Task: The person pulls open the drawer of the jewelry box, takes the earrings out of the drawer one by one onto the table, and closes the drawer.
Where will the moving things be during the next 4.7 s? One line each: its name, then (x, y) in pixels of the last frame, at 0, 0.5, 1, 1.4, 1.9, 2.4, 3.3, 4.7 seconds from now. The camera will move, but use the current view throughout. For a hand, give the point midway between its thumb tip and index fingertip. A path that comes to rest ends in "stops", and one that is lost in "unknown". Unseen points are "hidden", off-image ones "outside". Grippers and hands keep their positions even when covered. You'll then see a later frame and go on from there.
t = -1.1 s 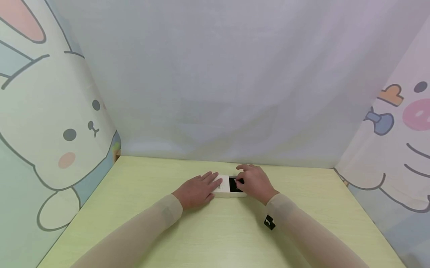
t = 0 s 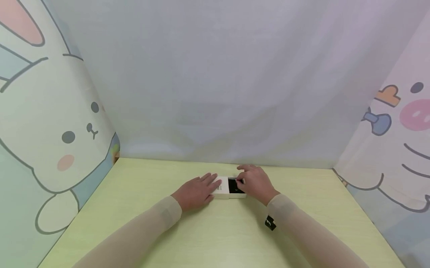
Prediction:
small silver earring: (236, 180) (237, 180) (238, 179) (240, 179) (240, 179) (241, 179) (244, 180) (246, 179)
right hand: (239, 185) (239, 185) (240, 184) (242, 184) (243, 184) (244, 183) (246, 183) (248, 183)

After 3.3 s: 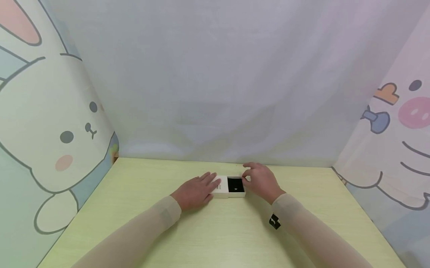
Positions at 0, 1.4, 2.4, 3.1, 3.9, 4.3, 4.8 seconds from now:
small silver earring: (243, 179) (245, 178) (247, 179) (248, 179) (250, 179) stops
right hand: (245, 182) (247, 182) (250, 182) (251, 183) stops

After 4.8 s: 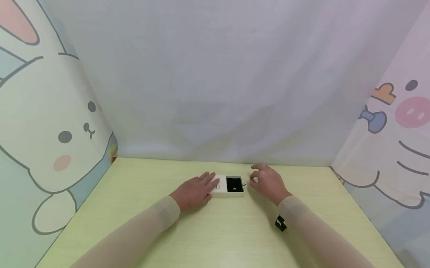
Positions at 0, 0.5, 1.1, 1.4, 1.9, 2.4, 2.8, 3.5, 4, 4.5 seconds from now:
right hand: (252, 183) (253, 183) (256, 183) (258, 183) (259, 183) (261, 185) stops

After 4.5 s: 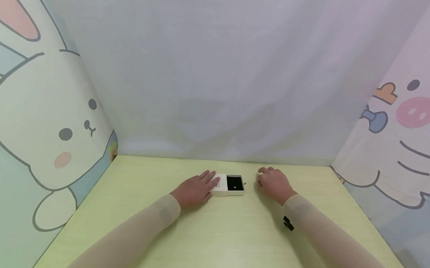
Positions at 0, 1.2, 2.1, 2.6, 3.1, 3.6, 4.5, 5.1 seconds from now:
right hand: (262, 185) (263, 185) (260, 184) (259, 183) (257, 183) (254, 181) (251, 183) (250, 184)

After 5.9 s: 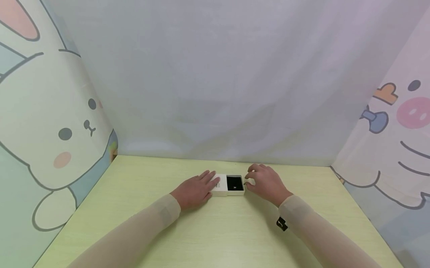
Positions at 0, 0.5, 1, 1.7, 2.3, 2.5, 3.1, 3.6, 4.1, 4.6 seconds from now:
right hand: (248, 184) (247, 185) (245, 186) (243, 186) (241, 188) (240, 189) (238, 190) stops

